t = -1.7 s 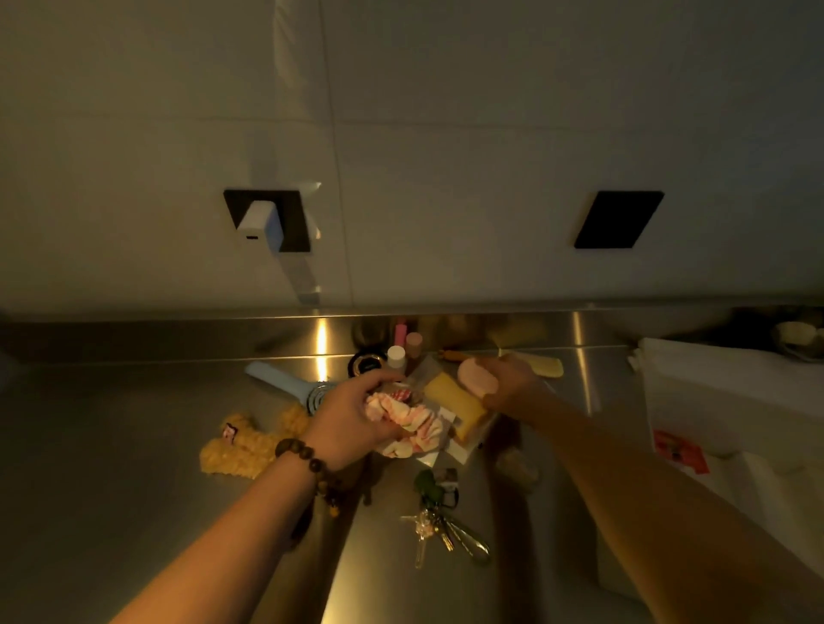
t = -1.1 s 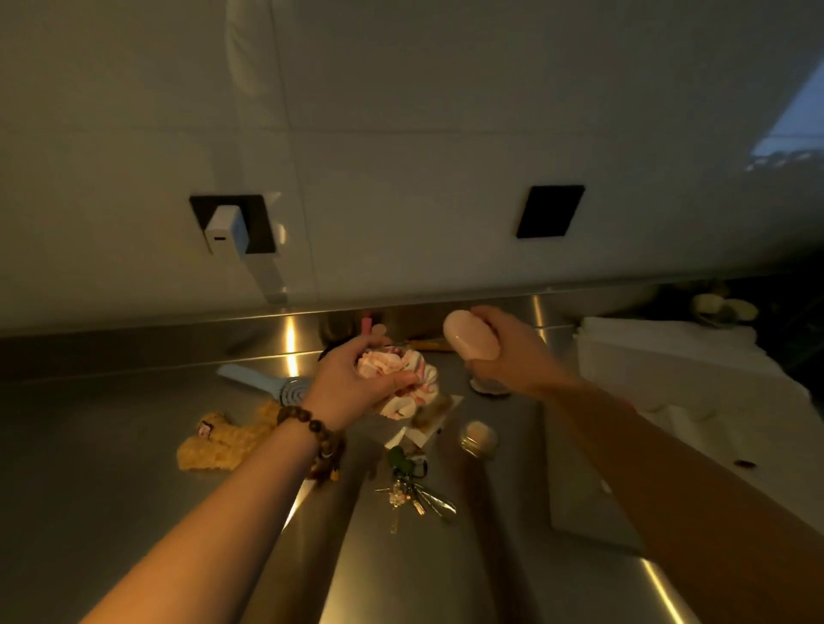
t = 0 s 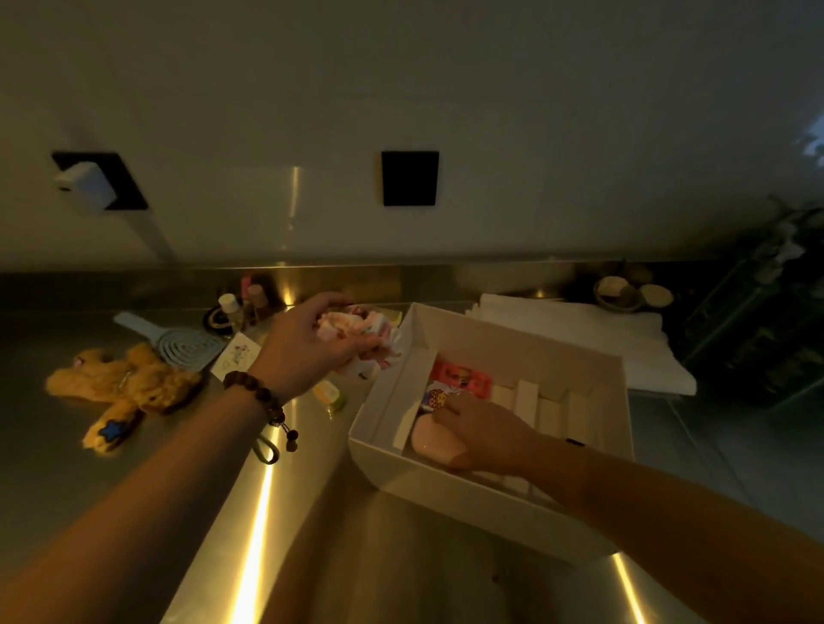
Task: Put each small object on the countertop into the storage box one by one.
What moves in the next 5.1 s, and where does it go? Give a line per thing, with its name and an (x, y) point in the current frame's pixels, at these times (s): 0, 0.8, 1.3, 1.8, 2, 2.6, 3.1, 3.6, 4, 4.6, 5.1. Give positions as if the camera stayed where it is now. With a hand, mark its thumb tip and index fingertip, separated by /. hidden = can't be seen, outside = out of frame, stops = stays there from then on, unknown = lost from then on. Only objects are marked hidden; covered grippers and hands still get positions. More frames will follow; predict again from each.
pink and white floral scrunchie: (357, 337) (447, 353) (368, 336) (357, 329) (367, 325) (418, 340) (416, 393) (413, 399) (431, 399) stops
red patterned hair tie with small plush charm: hidden (466, 336) (455, 392) (434, 375) (433, 365) (447, 367) (458, 369) stops
tan teddy bear: (124, 386) (124, 386) (124, 386) (124, 386) (124, 386) (124, 386) (124, 386) (124, 386) (124, 386) (124, 386) (152, 391)
bunch of keys with green charm: (264, 444) (264, 444) (264, 444) (264, 444) (264, 444) (264, 444) (264, 444) (264, 444) (264, 444) (264, 444) (236, 427)
left hand: (376, 339)/(358, 298) (457, 368)/(471, 300) (379, 325)/(376, 302) (365, 316)/(361, 296) (374, 312)/(371, 292) (411, 326)/(403, 307) (370, 331)/(371, 325) (333, 358)/(334, 349) (277, 387)/(257, 360) (119, 430)/(97, 383) (134, 419)/(136, 364)
right hand: (445, 460)/(433, 410) (463, 328)/(453, 304) (429, 361)/(441, 356) (437, 363)/(435, 353) (439, 349)/(441, 343) (412, 341)/(432, 298) (412, 406)/(410, 378) (407, 419)/(409, 369) (381, 369)/(380, 336) (203, 433)/(212, 397) (210, 435)/(221, 414)

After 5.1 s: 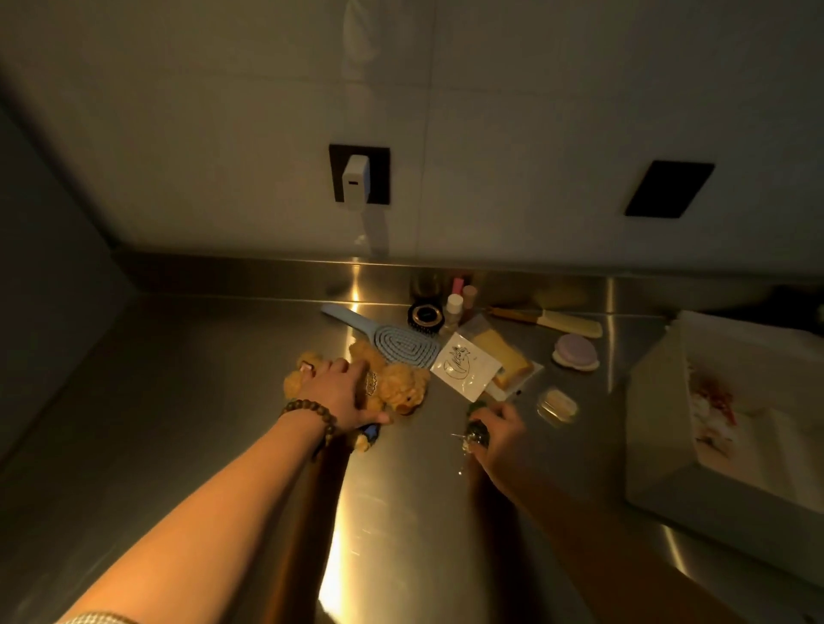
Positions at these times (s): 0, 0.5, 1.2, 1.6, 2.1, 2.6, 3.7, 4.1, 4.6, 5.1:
tan teddy bear: (364, 385) (381, 405) (672, 336) (688, 344) (684, 349) (797, 358) outside (814, 452) (765, 482) (766, 476)
bunch of keys with green charm: (475, 431) (486, 433) outside (769, 433) (760, 451) (764, 433) stops
left hand: (390, 415)/(367, 359) (390, 424)/(375, 396) (687, 360)/(649, 325) (710, 368)/(660, 335) (700, 373)/(662, 341) (796, 385)/(761, 346) (792, 403)/(787, 369) (776, 434)/(764, 383) (728, 446)/(730, 438) (749, 413)/(730, 371)
right hand: (466, 438)/(469, 417) (484, 431)/(482, 417) outside (763, 421)/(762, 412) (770, 445)/(757, 436) outside outside outside/(822, 443) (774, 508)/(760, 477) (814, 433)/(787, 396)

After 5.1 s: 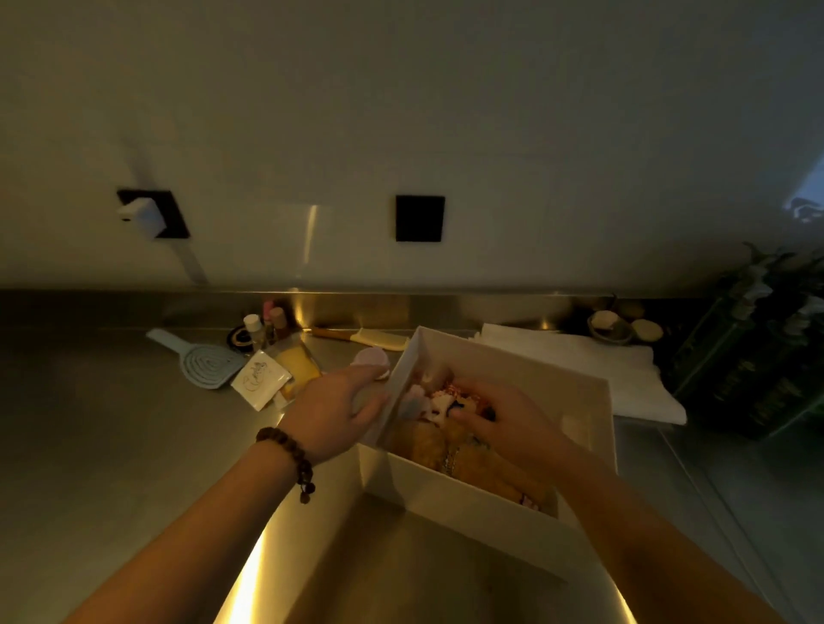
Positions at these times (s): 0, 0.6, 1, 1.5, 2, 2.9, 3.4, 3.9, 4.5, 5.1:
white sachet with cartoon drawing: (260, 380) (260, 380) (264, 380) (282, 396) (277, 360) (310, 323) (404, 327) (423, 342) (476, 357) (498, 383)
small clear plastic case: (324, 406) (314, 404) (308, 403) hidden hidden (277, 282) (505, 341) (498, 426) stops
round lilac compact: (371, 362) (371, 362) (371, 362) (365, 359) (365, 355) (296, 315) (406, 319) (434, 335) (491, 349) (529, 381)
left hand: (387, 391)/(391, 359) (205, 399)/(201, 372) (246, 399)/(248, 345) (268, 390)/(284, 362) (261, 345)/(259, 346) (290, 294)/(311, 302) (417, 314)/(416, 309) (444, 331)/(442, 324) (513, 345)/(499, 344) (502, 348)/(512, 365)
right hand: (450, 407)/(444, 378) (268, 384)/(273, 376) (308, 407)/(322, 395) (352, 358)/(359, 355) (348, 357)/(373, 342) (287, 291)/(303, 274) (499, 338)/(504, 343) (499, 429)/(479, 416) (476, 384)/(489, 316) (513, 403)/(524, 346)

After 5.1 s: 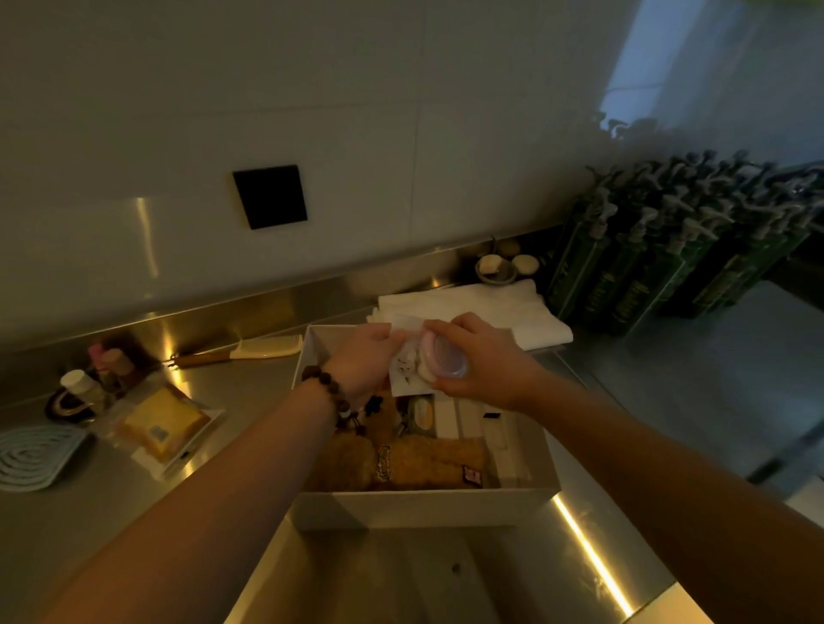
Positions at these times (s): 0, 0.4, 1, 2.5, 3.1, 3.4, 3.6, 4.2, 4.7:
white sachet with cartoon drawing: (411, 360) (375, 356) (423, 373) (427, 406) stops
round lilac compact: (443, 355) (452, 386) (470, 388) stops
light blue hairbrush: (28, 458) (28, 458) (28, 458) (28, 458) (28, 458) (36, 454) (55, 456) (37, 475) (4, 385)
cream comb with brown handle: (241, 351) (241, 351) (241, 351) (241, 351) (241, 351) (241, 351) (233, 350) (229, 370) (90, 330)
left hand: (407, 329)/(421, 343) (366, 326)/(376, 336) (425, 349)/(426, 346) (139, 464)/(103, 431) outside outside outside outside outside
right hand: (432, 382)/(428, 319) (454, 394)/(450, 375) (436, 346)/(430, 332) (194, 417)/(195, 391) (105, 445)/(116, 427) (165, 384)/(176, 366) (185, 374)/(182, 360) (209, 374)/(222, 366) (123, 317)/(109, 301)

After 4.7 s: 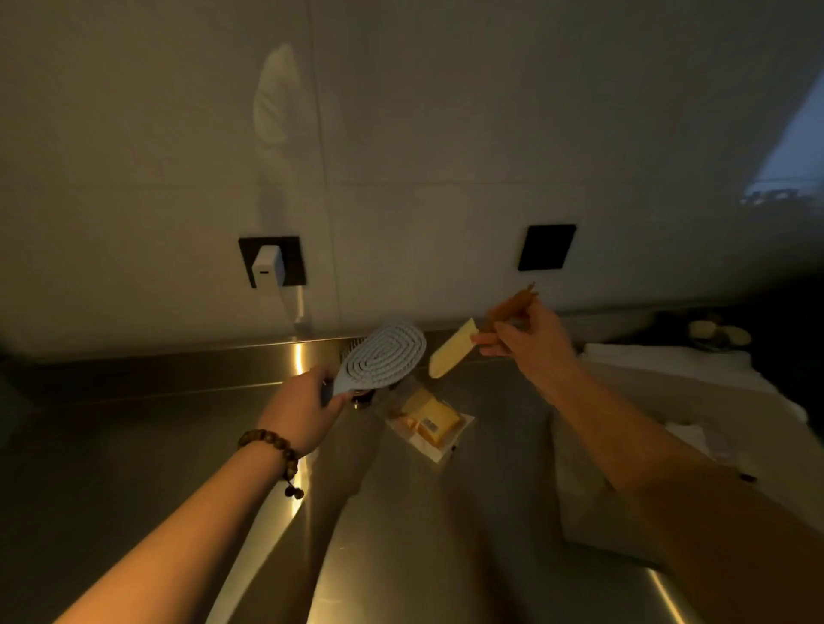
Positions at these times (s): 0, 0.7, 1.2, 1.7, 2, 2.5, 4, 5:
light blue hairbrush: (373, 362) (567, 325) (597, 357) (634, 343) (685, 327) (677, 398) (633, 402) (633, 402)
cream comb with brown handle: (476, 332) (705, 364) (689, 418) (723, 415) (723, 415) hidden hidden hidden
left hand: (348, 388)/(336, 378) (558, 358)/(535, 345) (594, 389)/(574, 375) (628, 372)/(605, 357) (700, 376)/(667, 360) (663, 419)/(681, 334) (553, 414)/(510, 385) (392, 398)/(372, 358)
right hand: (496, 326)/(495, 313) (724, 389)/(717, 365) (694, 413)/(682, 411) (683, 371)/(663, 364) (704, 331)/(682, 321) (678, 362)/(649, 356) (609, 379)/(595, 364) (386, 385)/(393, 353)

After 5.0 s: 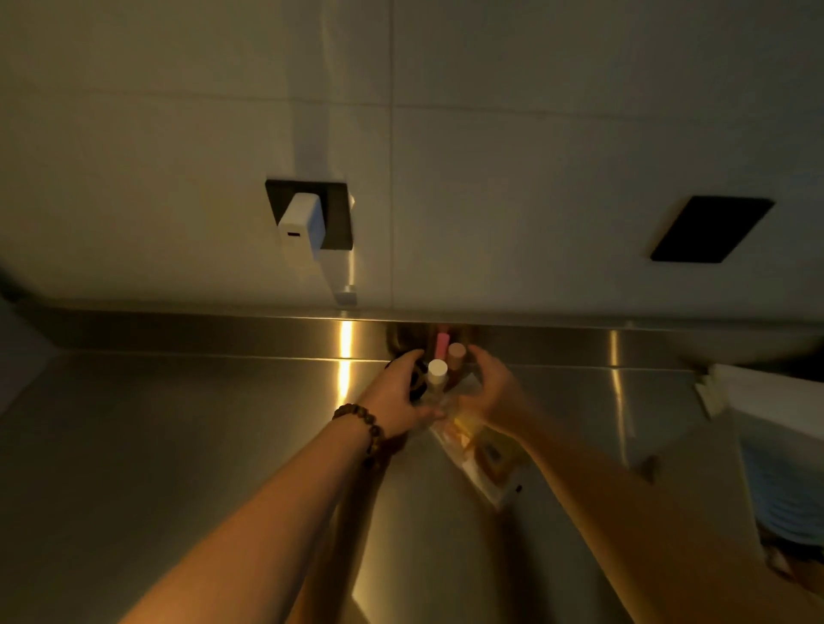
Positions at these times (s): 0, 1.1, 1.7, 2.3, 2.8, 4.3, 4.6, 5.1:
small clear bottle with white cap: (436, 377) (603, 370) outside outside outside outside outside outside
slim bright pink tube: (442, 345) (626, 342) outside outside outside hidden hidden hidden
small bottle with dusty pink cap: (456, 356) (668, 385) outside outside outside stops
left hand: (446, 411)/(425, 350) (629, 420)/(638, 342) outside outside outside outside outside outside
right hand: (441, 394)/(453, 350) (621, 401)/(629, 374) outside outside outside outside outside outside

